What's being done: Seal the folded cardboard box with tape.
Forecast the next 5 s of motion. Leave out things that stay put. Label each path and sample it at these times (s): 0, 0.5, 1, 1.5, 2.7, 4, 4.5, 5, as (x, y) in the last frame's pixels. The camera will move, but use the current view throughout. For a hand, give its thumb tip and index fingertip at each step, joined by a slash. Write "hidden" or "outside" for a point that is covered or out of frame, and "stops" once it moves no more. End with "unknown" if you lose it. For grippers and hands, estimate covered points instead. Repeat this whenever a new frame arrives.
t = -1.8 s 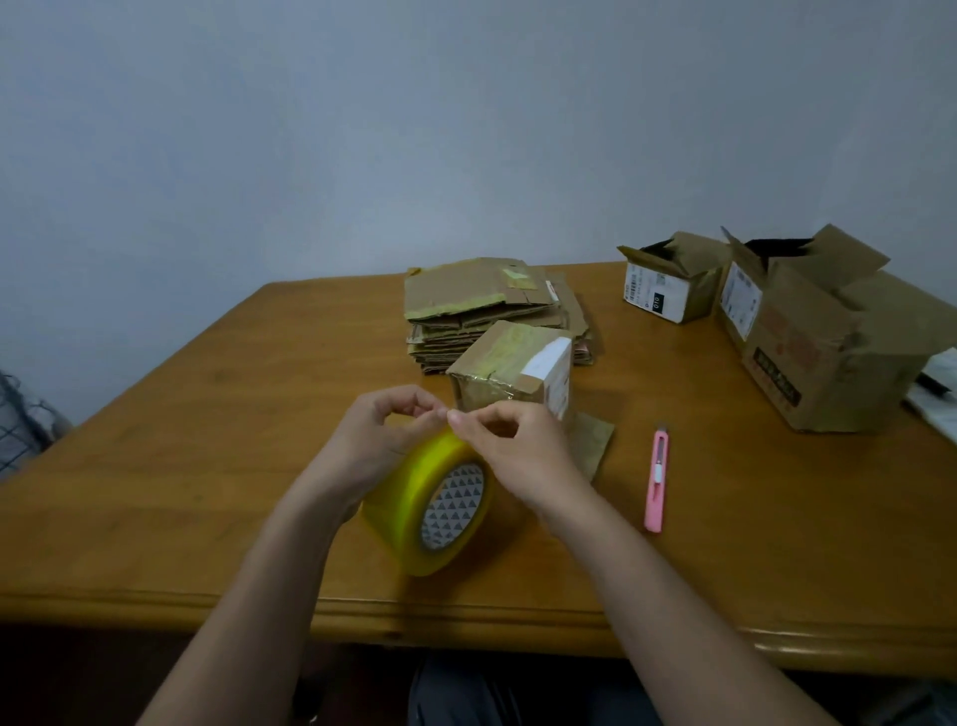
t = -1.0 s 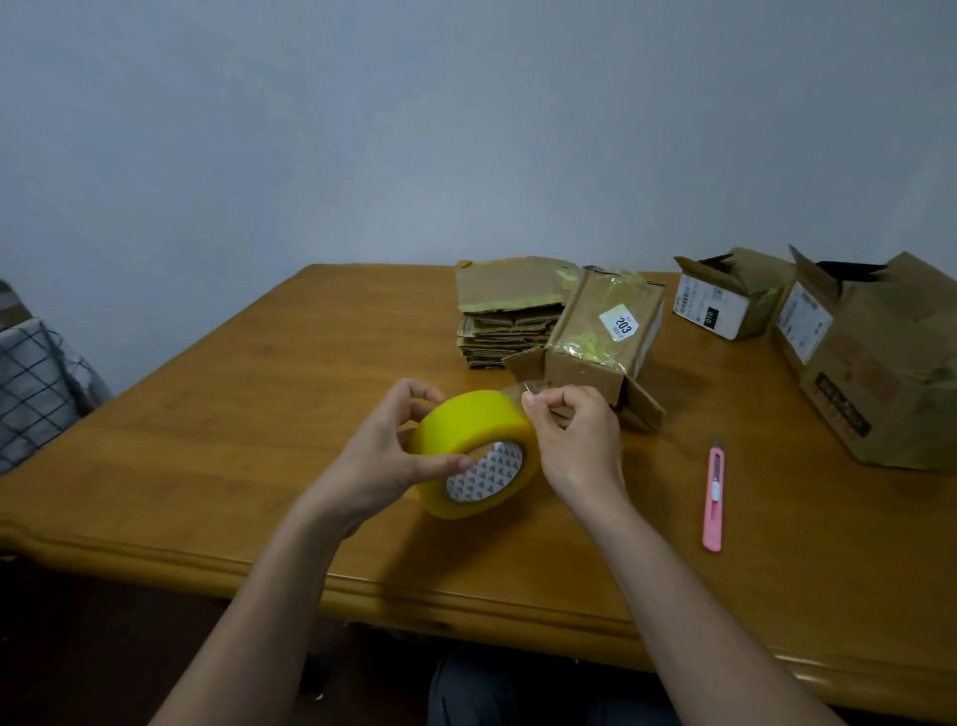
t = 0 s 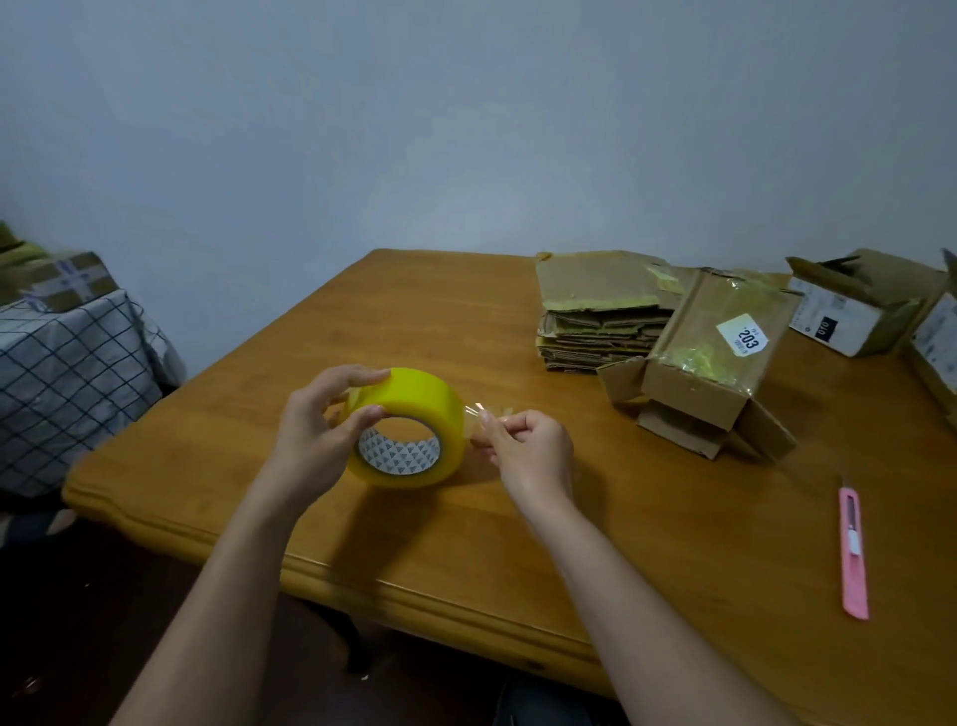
yellow packing tape roll: (404, 428) (377, 422) (370, 414) (417, 415) stops
small cardboard box with 203 sticker: (713, 356) (713, 356) (713, 356) (736, 352) (742, 460) (689, 435) (727, 433) (720, 456)
left hand: (385, 407)/(394, 376) (383, 403)/(419, 384) (431, 382)/(459, 372) (664, 350)/(660, 297) (708, 414)/(724, 409) (620, 418)/(643, 378) (691, 425)/(629, 360) (682, 471)/(631, 415)
right hand: (481, 408)/(486, 432) (475, 441)/(488, 459) (550, 410)/(569, 407) (776, 321)/(840, 275) (767, 431)/(732, 424) (709, 382)/(755, 347) (719, 430)/(754, 396) (766, 451)/(770, 446)

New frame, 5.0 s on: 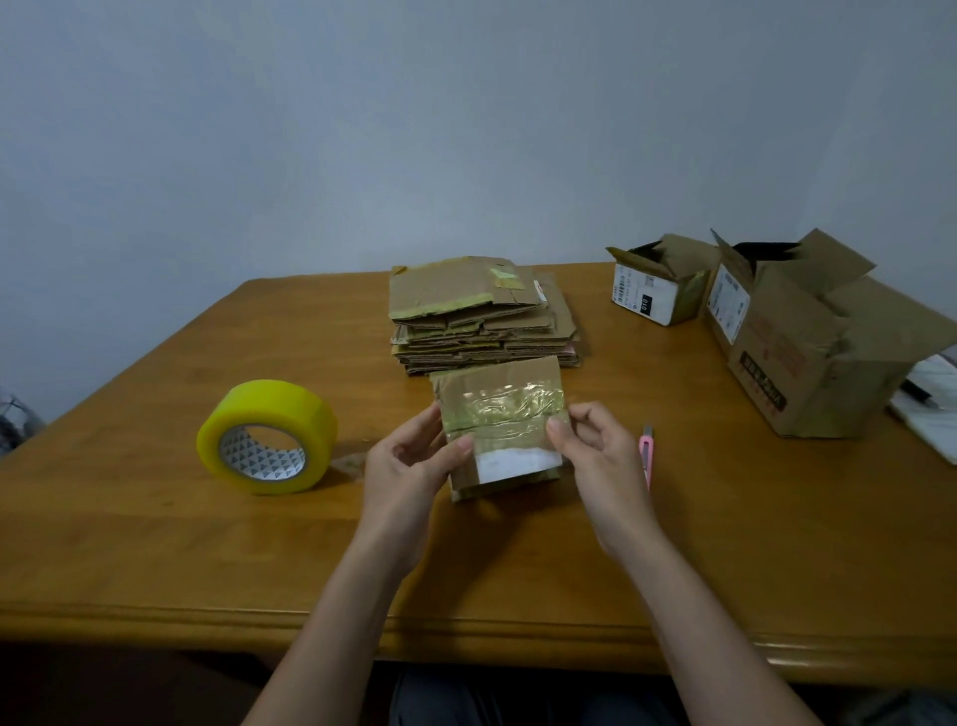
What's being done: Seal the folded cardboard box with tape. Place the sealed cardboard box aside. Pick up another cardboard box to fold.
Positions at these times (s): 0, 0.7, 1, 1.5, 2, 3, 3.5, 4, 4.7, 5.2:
small cardboard box with 203 sticker: (504, 427) (497, 415) (498, 415) (498, 414) (499, 414) (650, 330) (675, 323) (672, 314) stops
cardboard box with white and blue shipping label: (464, 289) (464, 289) (464, 289) (464, 289) (464, 289) (464, 289) (464, 289) (462, 288) (465, 275) (467, 317)
left hand: (473, 445)/(447, 404) (460, 398)/(447, 388) (460, 384)/(458, 388) (446, 380)/(459, 395) (464, 401)/(457, 387) (622, 347)/(600, 276) (640, 344)/(604, 266) (475, 303)/(463, 262) (412, 288)/(402, 266) (370, 268)/(387, 271)
right hand: (548, 416)/(549, 410) (539, 385)/(531, 401) (522, 375)/(531, 392) (537, 355)/(533, 388) (529, 388)/(545, 368) (683, 345)/(707, 296) (705, 351)/(726, 320) (576, 335)/(575, 307) (529, 299)/(533, 263) (548, 300)/(549, 262)

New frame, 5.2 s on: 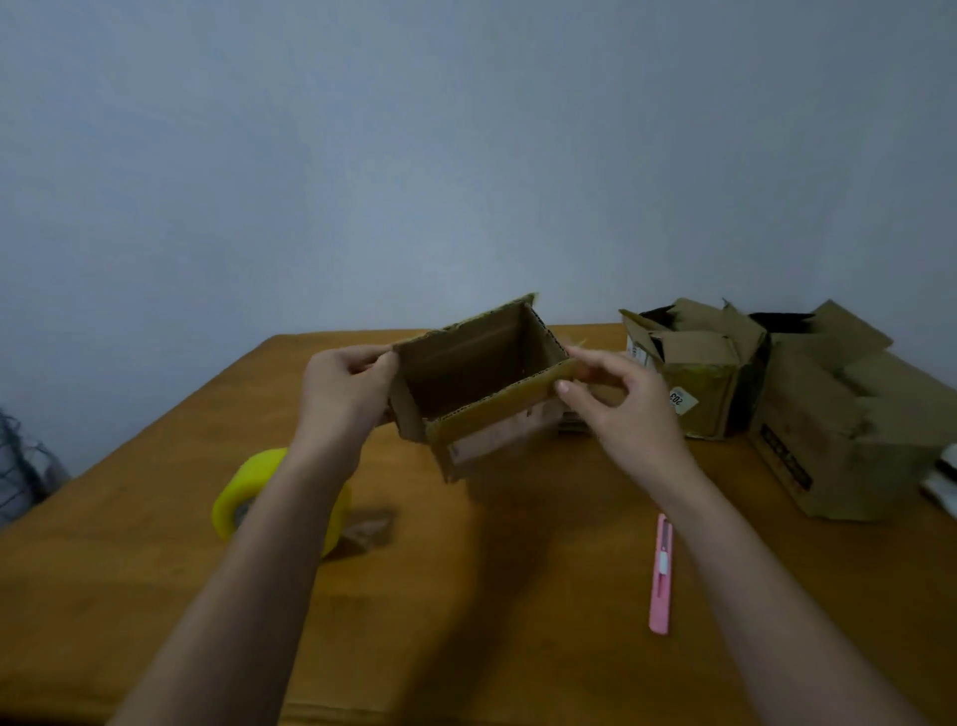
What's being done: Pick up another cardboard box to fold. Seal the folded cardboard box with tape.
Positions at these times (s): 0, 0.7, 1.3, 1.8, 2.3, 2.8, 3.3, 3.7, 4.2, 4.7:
yellow packing tape roll: (277, 503) (277, 503) (277, 503) (277, 503) (277, 503) (277, 503) (289, 505) (299, 504) (276, 484) (269, 482)
cardboard box with white and blue shipping label: (483, 389) (505, 493) (516, 503) (516, 522) (514, 526) (511, 522) (518, 514) stops
left hand: (391, 347)/(407, 350) (444, 469)/(437, 485) (462, 454)/(460, 421) (455, 486)/(460, 453) (445, 486)/(458, 467) (436, 482)/(434, 441) (246, 499)/(223, 466) (257, 516)/(239, 465) (208, 515)/(210, 459) (211, 520)/(205, 469)
right hand: (563, 381)/(563, 343) (562, 448)/(570, 464) (569, 444)/(560, 419) (564, 468)/(554, 451) (569, 468)/(553, 465) (549, 460)/(549, 427) (331, 518)/(335, 466) (313, 528)/(345, 467) (298, 504)/(325, 441) (287, 500)/(316, 434)

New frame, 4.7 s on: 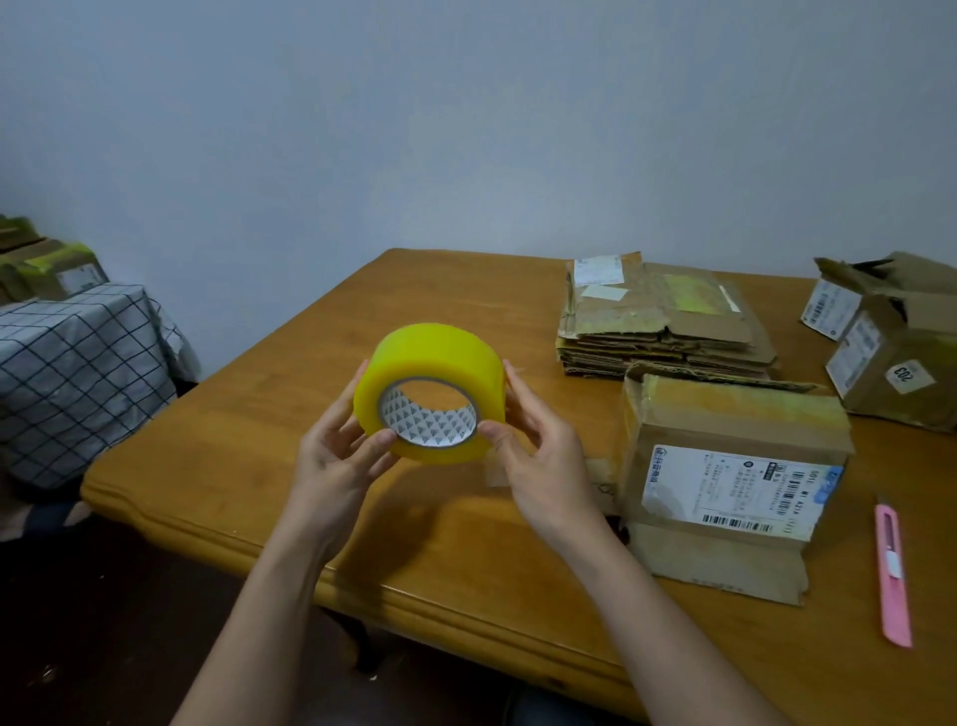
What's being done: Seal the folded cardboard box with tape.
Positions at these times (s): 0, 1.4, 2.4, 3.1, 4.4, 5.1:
yellow packing tape roll: (431, 394) (470, 268) (703, 348) (699, 348) (692, 341) (686, 335)
left hand: (410, 424)/(380, 370) (459, 325)/(437, 281) (671, 368)/(674, 316) (671, 367)/(672, 319) (664, 376)/(655, 312) (656, 370)/(638, 308)
right hand: (474, 417)/(501, 351) (674, 325)/(687, 318) (863, 458)/(870, 434) (847, 466)/(843, 454) (864, 432)/(865, 407) (857, 403)/(861, 402)

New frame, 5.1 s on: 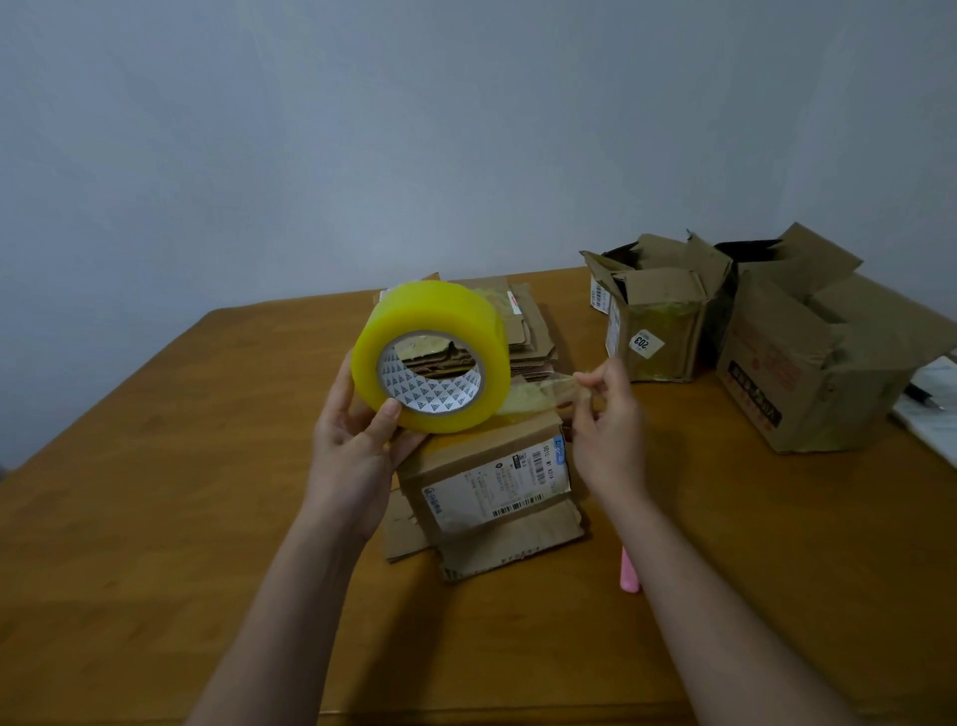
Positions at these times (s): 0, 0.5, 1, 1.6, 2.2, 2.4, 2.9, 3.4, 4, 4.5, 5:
yellow packing tape roll: (431, 358) (435, 356) (437, 356) (440, 356) (438, 356) (441, 356) (388, 377) (347, 393) (322, 416) (302, 468) (304, 479)
cardboard box with white and blue shipping label: (484, 473) (484, 473) (484, 473) (484, 473) (486, 473) (489, 472) (482, 467) (472, 467) (472, 465) (457, 464) (459, 457)
left hand: (396, 402)/(371, 346) (400, 400)/(376, 345) (402, 399)/(381, 344) (402, 400)/(377, 344) (404, 400)/(380, 343) (404, 399)/(379, 344) (349, 414)/(317, 353) (297, 424)/(263, 353) (268, 445)/(235, 371) (255, 496)/(223, 431) (291, 490)/(251, 435)
right hand: (581, 385)/(578, 384) (578, 398)/(572, 398) (587, 399)/(570, 383) (551, 399)/(557, 389) (569, 444)/(543, 370) (556, 452)/(518, 379) (520, 446)/(510, 363) (511, 458)/(490, 375) (485, 467)/(466, 378) (457, 482)/(425, 395) (365, 476)/(392, 403)

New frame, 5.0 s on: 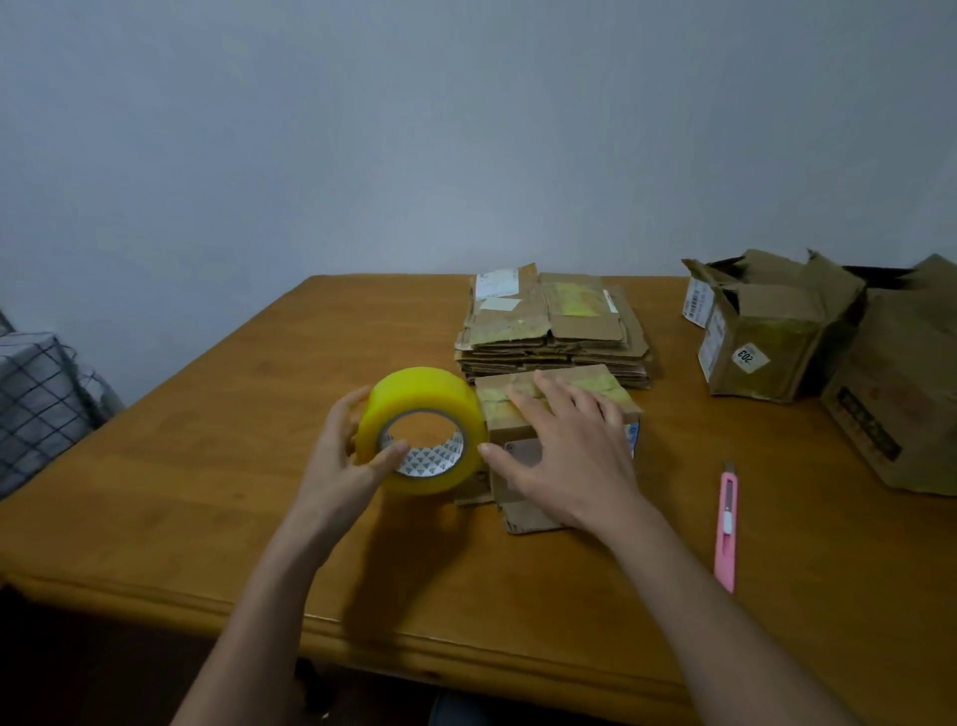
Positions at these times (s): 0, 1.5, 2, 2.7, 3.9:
yellow packing tape roll: (422, 431) (447, 499) (442, 517) (437, 518) (427, 520)
cardboard box with white and blue shipping label: (556, 437) (589, 431) (587, 429) (569, 427) (569, 427)
pink utility knife: (727, 528) (727, 528) (727, 528) (693, 536) (614, 423)
left hand: (412, 438)/(380, 384) (491, 415)/(491, 428) (492, 429)/(489, 445) (487, 430)/(488, 449) (466, 426)/(469, 447)
right hand: (484, 436)/(507, 376) (539, 430)/(529, 398) (540, 415)/(528, 396) (686, 510)/(672, 491) (568, 404)/(579, 427)

